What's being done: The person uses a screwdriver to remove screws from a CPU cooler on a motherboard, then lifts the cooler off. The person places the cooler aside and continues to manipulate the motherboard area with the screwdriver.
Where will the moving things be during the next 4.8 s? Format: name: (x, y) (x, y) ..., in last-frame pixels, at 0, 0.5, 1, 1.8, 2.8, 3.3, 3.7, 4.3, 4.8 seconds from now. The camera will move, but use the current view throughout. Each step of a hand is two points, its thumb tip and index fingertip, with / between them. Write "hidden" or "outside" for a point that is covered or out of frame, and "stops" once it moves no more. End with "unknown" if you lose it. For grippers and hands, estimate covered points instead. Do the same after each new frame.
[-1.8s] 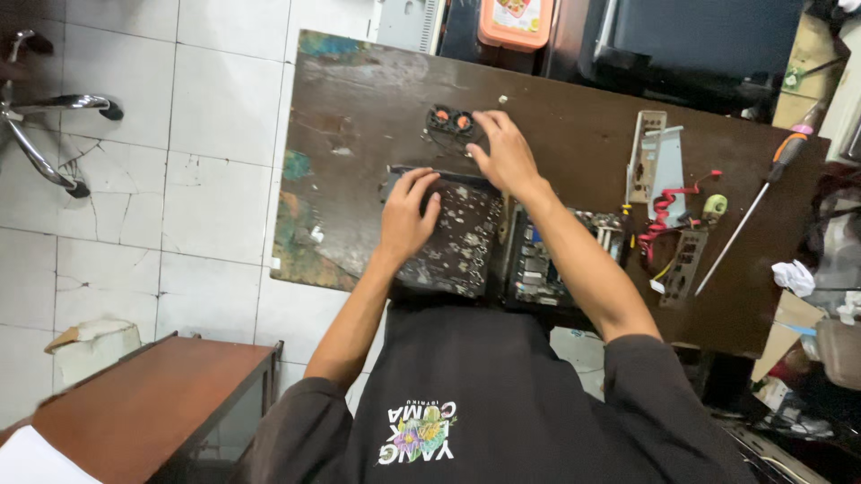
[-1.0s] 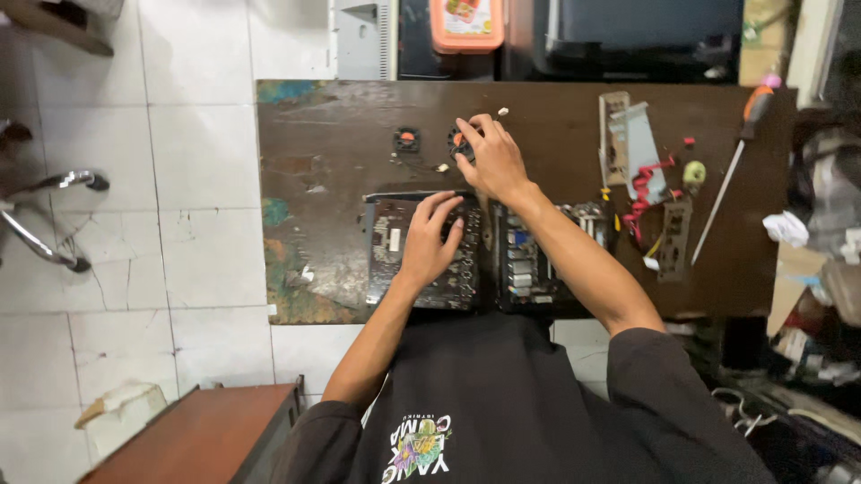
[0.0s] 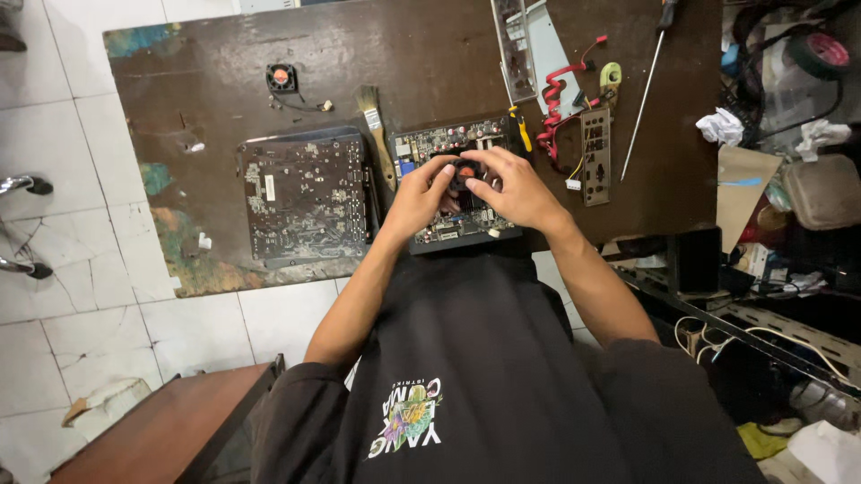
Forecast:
small black cooling fan with orange hub: (465, 173) (454, 150) (454, 150) (456, 169) stops
left hand: (450, 169)/(463, 160) (439, 146)/(449, 128) (441, 153)/(443, 135) (445, 173)/(441, 160) (442, 180)/(438, 162) (452, 185)/(436, 160) (451, 185)/(437, 160) (453, 184)/(446, 142) (444, 176)/(445, 157)
right hand: (469, 182)/(463, 155) (466, 151)/(456, 127) (468, 152)/(463, 133) (470, 167)/(464, 153) (470, 168)/(465, 152) (465, 178)/(469, 156) (471, 228)/(468, 217) (461, 226)/(460, 216) (470, 167)/(466, 153)

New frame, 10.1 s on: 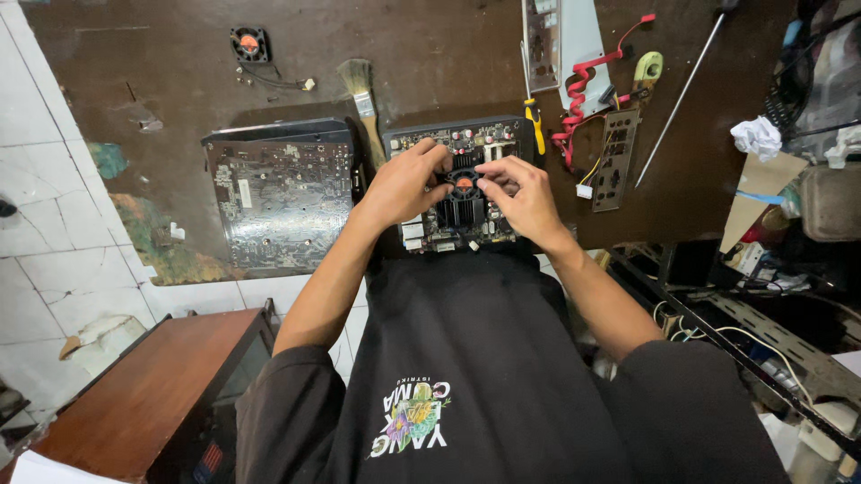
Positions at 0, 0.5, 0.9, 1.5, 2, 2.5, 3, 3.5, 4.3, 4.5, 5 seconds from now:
yellow and black screwdriver: (535, 126) (535, 126) (535, 126) (535, 126) (535, 126) (535, 126) (535, 124) (535, 125) (572, 155) (576, 173) (575, 181)
left hand: (445, 191)/(445, 170) (442, 195)/(441, 173) (435, 193)/(441, 169) (447, 196)/(447, 163) (449, 198)/(449, 172) (448, 195)/(449, 170) (448, 196)/(451, 164) (460, 203)/(457, 167) (491, 217)/(494, 159) (494, 217)/(507, 222) (513, 233)/(514, 245)
right hand: (481, 180)/(479, 168) (480, 178)/(477, 166) (479, 181)/(477, 164) (477, 187)/(477, 163) (475, 191)/(475, 165) (474, 193)/(481, 157) (532, 152)/(538, 131) (537, 155)/(539, 113) (645, 164)/(627, 125) (649, 156)/(629, 124) (616, 157)/(604, 138)

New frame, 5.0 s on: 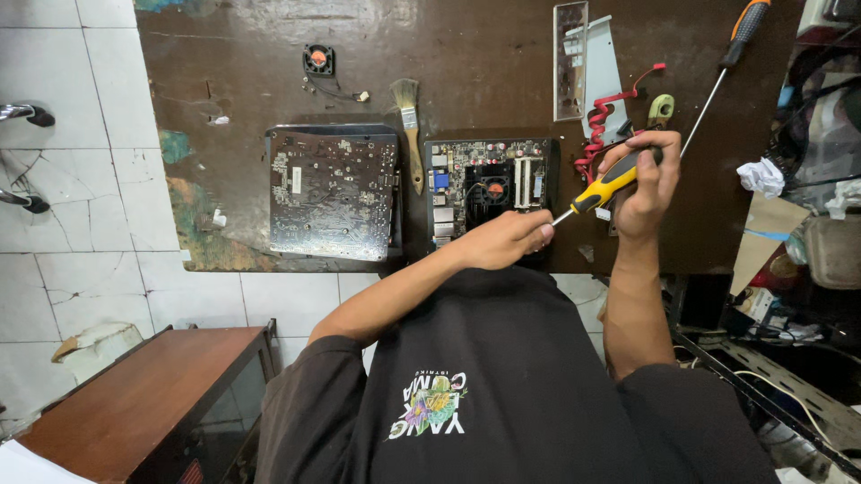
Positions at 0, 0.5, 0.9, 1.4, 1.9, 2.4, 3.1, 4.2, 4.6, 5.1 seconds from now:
yellow and black screwdriver: (605, 187) (587, 186) (639, 155) (553, 135) (478, 104) (403, 92) (392, 102) (509, 118) (576, 150) (620, 166)
left hand: (548, 227)/(547, 241) (548, 212)/(551, 233) (425, 104)/(428, 96) (342, 89)/(350, 86) (348, 97)/(354, 89) (345, 92)/(348, 90) (367, 95)/(359, 90) (472, 149)/(483, 130) (516, 195)/(531, 185) (527, 188)/(534, 187)
right hand: (650, 153)/(637, 141) (594, 170)/(630, 125) (672, 129)/(701, 107) (567, 107)/(589, 91) (480, 77)/(511, 40) (382, 59)/(389, 37) (368, 73)/(376, 53) (503, 89)/(498, 57) (594, 132)/(582, 94) (607, 168)/(635, 120)

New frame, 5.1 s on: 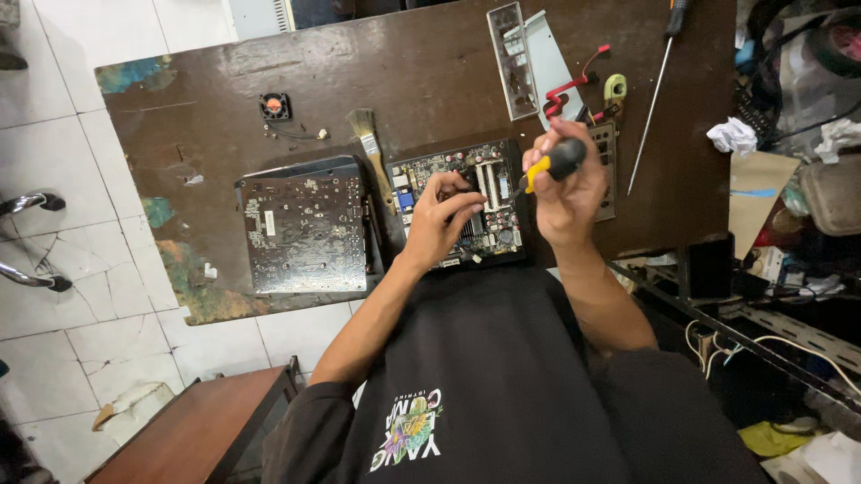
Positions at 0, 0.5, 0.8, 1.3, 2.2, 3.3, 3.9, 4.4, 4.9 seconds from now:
yellow and black screwdriver: (546, 168) (557, 180) (552, 183) (559, 188) (499, 177) (484, 185) (466, 195) (485, 181) (478, 183)
left hand: (476, 201)/(482, 198) (482, 216)/(484, 201) (479, 215)/(477, 210) (480, 214)/(479, 213) (471, 193)/(473, 171) (469, 200)/(472, 173) (472, 201)/(467, 178) (472, 201)/(464, 186) (472, 203)/(461, 186)
right hand: (534, 173)/(553, 122) (557, 184)/(591, 135) (554, 189)/(588, 141) (560, 192)/(597, 147) (483, 186)/(506, 146) (465, 195)/(478, 167) (467, 209)/(451, 172) (487, 187)/(476, 167) (479, 191)/(492, 186)

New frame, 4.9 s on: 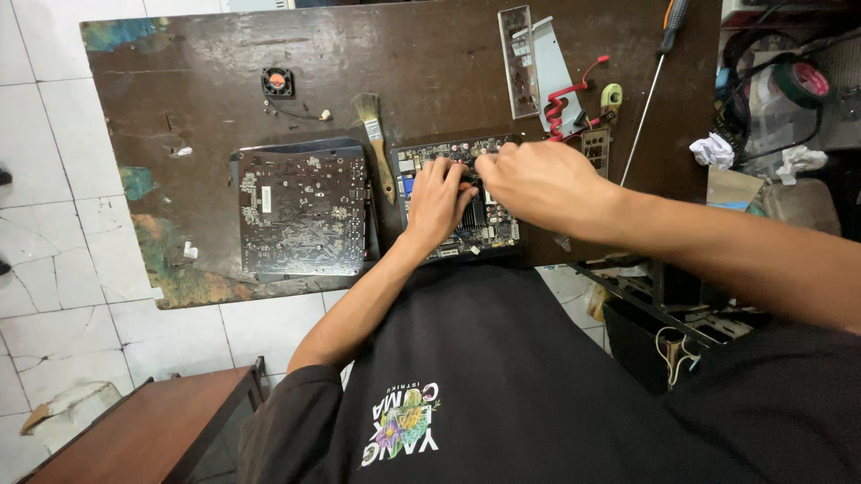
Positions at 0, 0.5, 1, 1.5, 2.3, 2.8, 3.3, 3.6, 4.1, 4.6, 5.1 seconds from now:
yellow and black screwdriver: (492, 165) (483, 176) (481, 166) (485, 171) (482, 169) (519, 169) (505, 174) (505, 173) (502, 173) (502, 174) (489, 171)
right hand: (494, 172)/(505, 170) (496, 185)/(497, 180) (502, 193)/(486, 166) (486, 168)/(511, 169) (495, 173)/(491, 153) (525, 181)/(531, 158) (511, 182)/(517, 165) (511, 182)/(516, 164) (508, 183)/(511, 165) (510, 183)/(513, 167) (501, 178)/(490, 180)

